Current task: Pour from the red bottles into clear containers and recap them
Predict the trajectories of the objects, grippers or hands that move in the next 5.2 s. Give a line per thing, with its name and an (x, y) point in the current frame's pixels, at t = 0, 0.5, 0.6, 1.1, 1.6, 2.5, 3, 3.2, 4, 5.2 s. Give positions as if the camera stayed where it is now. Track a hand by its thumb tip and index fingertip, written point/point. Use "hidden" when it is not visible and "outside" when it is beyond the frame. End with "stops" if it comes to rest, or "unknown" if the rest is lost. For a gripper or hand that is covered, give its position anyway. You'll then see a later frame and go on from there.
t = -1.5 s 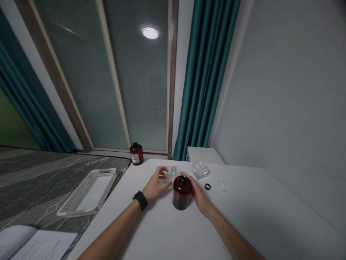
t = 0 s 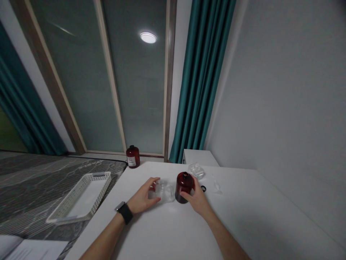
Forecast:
small black bottle cap: (203, 188) (203, 188) (203, 188) (203, 188) (203, 183) (199, 176) (189, 172) (187, 174) (188, 178) (188, 179)
left hand: (158, 198)/(161, 180) (158, 199)/(162, 181) (158, 199)/(162, 181) (157, 195)/(160, 178) (157, 195)/(159, 175) (179, 185)/(178, 172) (185, 189)/(183, 176) (183, 190)/(182, 178) (183, 195)/(183, 181) (184, 195)/(184, 182)
right hand: (181, 192)/(187, 175) (210, 180)/(208, 178) (206, 184)/(207, 182) (202, 188)/(203, 184) (203, 184)/(201, 182) (199, 177)/(199, 175) (191, 175)/(189, 174) (190, 177)/(187, 175) (189, 182)/(188, 181) (189, 184)/(189, 175)

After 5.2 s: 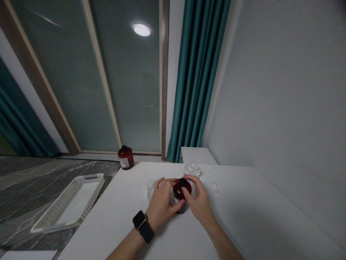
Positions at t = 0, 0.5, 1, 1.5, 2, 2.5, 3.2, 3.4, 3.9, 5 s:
left hand: (180, 199)/(179, 185) (180, 200)/(179, 186) (180, 199)/(180, 185) (182, 201)/(180, 186) (183, 201)/(181, 187) (188, 188)/(186, 183) (184, 186)/(184, 182) (185, 186)/(183, 183) (188, 187)/(186, 184) (152, 189)/(153, 178)

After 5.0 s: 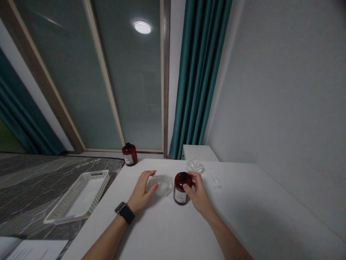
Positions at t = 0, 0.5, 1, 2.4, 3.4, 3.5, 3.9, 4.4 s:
red bottle with white label: (182, 189) (178, 180) (171, 167) stops
clear square container: (161, 186) (160, 188) (161, 189) (173, 193) stops
small black bottle cap: (183, 176) (179, 167) (171, 156) stops
clear pump top with tube: (215, 181) (215, 181) (215, 181) (215, 181) (218, 180) (218, 180) (218, 174) (184, 188)
left hand: (156, 183)/(157, 174) (158, 191)/(159, 179) (157, 193)/(159, 179) (168, 201)/(169, 181) (169, 197)/(170, 182) (168, 198)/(170, 182) (168, 198)/(169, 182) (170, 201)/(171, 183)
right hand: (185, 184)/(187, 174) (181, 173)/(181, 165) (173, 161)/(173, 155) (197, 184)/(191, 180) (219, 188)/(214, 176) (218, 188)/(214, 176) (214, 179)/(214, 168) (184, 198)/(182, 181)

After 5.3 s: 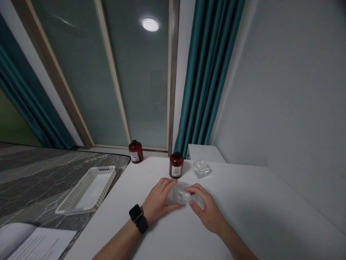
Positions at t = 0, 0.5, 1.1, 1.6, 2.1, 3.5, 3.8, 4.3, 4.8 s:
clear square container: (180, 194) (184, 197) stops
right hand: (188, 200)/(184, 193) (188, 197)/(188, 186) (184, 197)/(184, 181) (186, 198)/(186, 180) (186, 199)/(188, 178) stops

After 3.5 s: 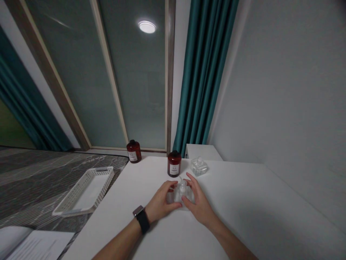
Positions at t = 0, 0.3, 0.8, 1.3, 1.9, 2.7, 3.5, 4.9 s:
clear pump top with tube: (183, 186) (183, 186) (183, 186) (183, 186) (183, 186) (183, 186) (183, 187) (176, 186)
left hand: (180, 205)/(179, 184) (180, 205)/(179, 184) (180, 205)/(179, 184) (181, 206)/(178, 183) (181, 206)/(180, 186) (181, 205)/(179, 185) (181, 206)/(179, 185) (169, 196)/(170, 179)
right hand: (182, 197)/(187, 174) (182, 197)/(187, 174) (183, 195)/(186, 175) (183, 193)/(185, 174) (182, 194)/(183, 175) (183, 198)/(182, 178) (186, 191)/(186, 176) (186, 189)/(183, 182)

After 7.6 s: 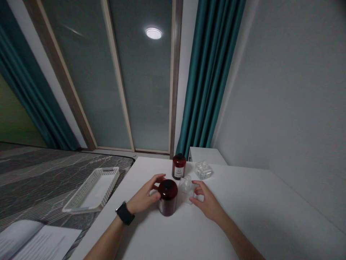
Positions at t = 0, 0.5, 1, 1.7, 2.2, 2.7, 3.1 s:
red bottle with white label: (168, 197) (168, 198) (168, 198) (191, 198) (191, 198) (190, 196) (188, 195)
clear square container: (186, 191) (169, 179) (170, 178) (173, 185) (170, 185) (156, 179) (151, 180)
clear pump top with tube: (187, 181) (171, 174) (170, 173) (172, 174) (171, 175) (154, 170) (153, 168)
left hand: (163, 194)/(166, 176) (157, 181)/(162, 178) (161, 191)/(161, 190) (164, 187)/(167, 179) (169, 189)/(169, 178) (153, 183)/(152, 173) (155, 179)/(158, 177)
right hand: (191, 197)/(191, 183) (184, 201)/(181, 184) (184, 198)/(180, 186) (195, 196)/(196, 180) stops

